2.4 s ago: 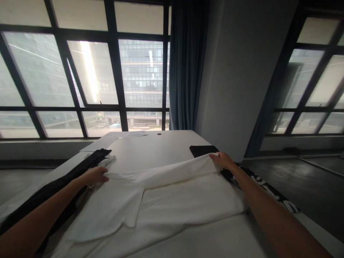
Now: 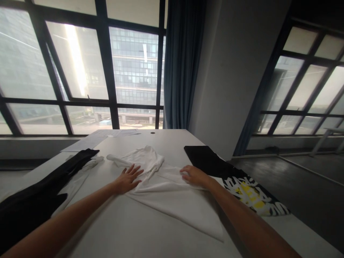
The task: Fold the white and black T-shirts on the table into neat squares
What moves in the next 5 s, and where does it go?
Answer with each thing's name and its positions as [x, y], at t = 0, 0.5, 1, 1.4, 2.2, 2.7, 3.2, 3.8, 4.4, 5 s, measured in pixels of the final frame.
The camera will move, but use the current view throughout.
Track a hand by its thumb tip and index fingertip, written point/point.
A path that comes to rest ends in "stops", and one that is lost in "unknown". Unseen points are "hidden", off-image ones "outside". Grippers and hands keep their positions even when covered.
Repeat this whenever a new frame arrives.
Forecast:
white T-shirt: [159, 185] [151, 179] [139, 194] [132, 214] [125, 212] [132, 205] [138, 227] [137, 239] [133, 214] [136, 202]
left hand: [140, 181]/[144, 170] [134, 163]/[136, 160] [119, 236]/[128, 206] outside/[116, 228] outside [114, 235]/[114, 209] outside/[119, 227] outside [81, 232]/[91, 216] [97, 236]/[102, 218]
right hand: [183, 177]/[179, 173] [173, 187]/[171, 181] [176, 215]/[168, 202] [175, 233]/[172, 229] [151, 216]/[151, 218] [160, 221]/[156, 205] [173, 231]/[168, 225] [186, 252]/[176, 249] [168, 204]/[166, 199] [174, 220]/[168, 209]

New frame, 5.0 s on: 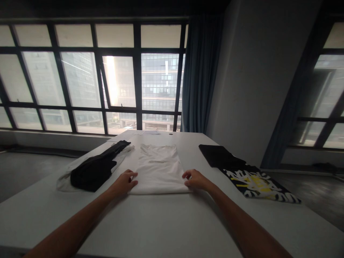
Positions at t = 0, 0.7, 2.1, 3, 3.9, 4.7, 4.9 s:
white T-shirt: [160, 170] [159, 171] [164, 181] [164, 178] [163, 179] [175, 153] [195, 137]
left hand: [138, 181]/[139, 176] [144, 178]/[145, 170] unknown
right hand: [187, 185]/[182, 179] [175, 180]/[174, 173] [191, 166]/[191, 169] [175, 177]/[177, 169] [182, 163]/[189, 161] [187, 136]/[184, 131] [211, 129]/[212, 123]

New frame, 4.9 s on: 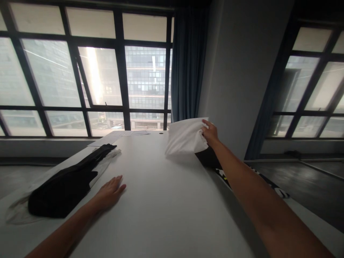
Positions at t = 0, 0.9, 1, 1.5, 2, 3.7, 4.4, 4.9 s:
white T-shirt: [187, 137] [210, 152] stops
black Nike T-shirt: [66, 185] [76, 179] [73, 181] [160, 194] [153, 178] [146, 205] [146, 205] [150, 181]
left hand: [125, 185]/[122, 177] [79, 176]/[73, 177] [83, 169]/[79, 171] [160, 221]/[164, 211] [119, 168]/[118, 171] [118, 208]/[121, 182] [132, 182]/[130, 172] [137, 163]/[133, 158]
right hand: [202, 128]/[202, 121] [184, 180]/[184, 177] [182, 180]/[182, 177] [183, 185]/[177, 172] [196, 177]/[194, 168] [199, 184]/[201, 175] [193, 184]/[192, 174] [190, 183]/[189, 176]

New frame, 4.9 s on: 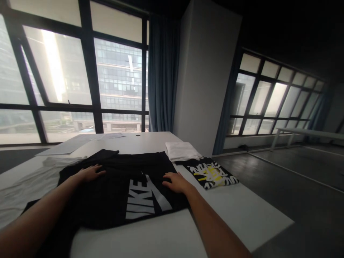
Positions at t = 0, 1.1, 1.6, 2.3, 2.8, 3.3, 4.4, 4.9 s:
black Nike T-shirt: [121, 190] [115, 197] [114, 205] [128, 199] [127, 194] [125, 212] [127, 201] [131, 202]
left hand: [107, 172]/[103, 166] outside/[27, 241] [21, 223]/[24, 229] [45, 236]/[59, 215] unknown
right hand: [164, 184]/[163, 177] [196, 186]/[182, 181] [183, 180]/[184, 182] [184, 178]/[184, 174] [184, 167]/[183, 170] [196, 192]/[191, 184] [181, 194]/[181, 191] [182, 187]/[182, 184]

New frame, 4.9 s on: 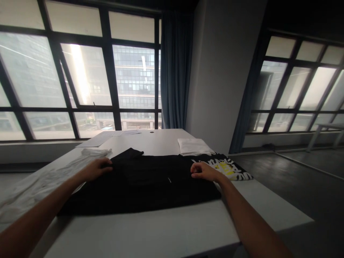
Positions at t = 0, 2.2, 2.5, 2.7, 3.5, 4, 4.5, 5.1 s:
black Nike T-shirt: [148, 183] [144, 183] [144, 182] [147, 182] [159, 178] [163, 188] [144, 182] [141, 178]
right hand: [192, 176]/[192, 174] [191, 169]/[187, 166] [195, 169]/[189, 166] [191, 170]/[185, 166] [185, 177]/[182, 175] [178, 177]/[174, 174] [166, 186]/[162, 177] [158, 182]/[156, 172]

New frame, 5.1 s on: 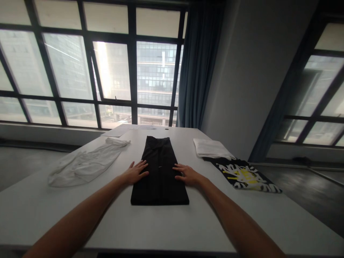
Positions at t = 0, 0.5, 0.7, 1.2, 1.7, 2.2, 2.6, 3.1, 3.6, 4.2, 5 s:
black Nike T-shirt: [160, 171] [161, 167] [161, 167] [161, 167] [161, 167] [163, 174] [164, 166] [165, 165] [165, 166] [163, 165] [165, 171]
left hand: [149, 171]/[149, 163] [154, 173]/[154, 165] [154, 176]/[154, 168] [158, 191]/[163, 177] [136, 181]/[145, 177] [144, 183]/[148, 182] [150, 166]/[148, 163] [149, 176]/[150, 166] [152, 177]/[148, 163] [154, 181]/[154, 168] [139, 180]/[148, 176]
right hand: [175, 177]/[172, 168] [175, 176]/[174, 167] [172, 177]/[170, 168] [164, 186]/[162, 173] [186, 178]/[177, 172] [186, 178]/[181, 179] [181, 171]/[181, 162] [186, 175]/[182, 168] [183, 172]/[182, 163] [174, 175]/[174, 168] [189, 178]/[180, 173]

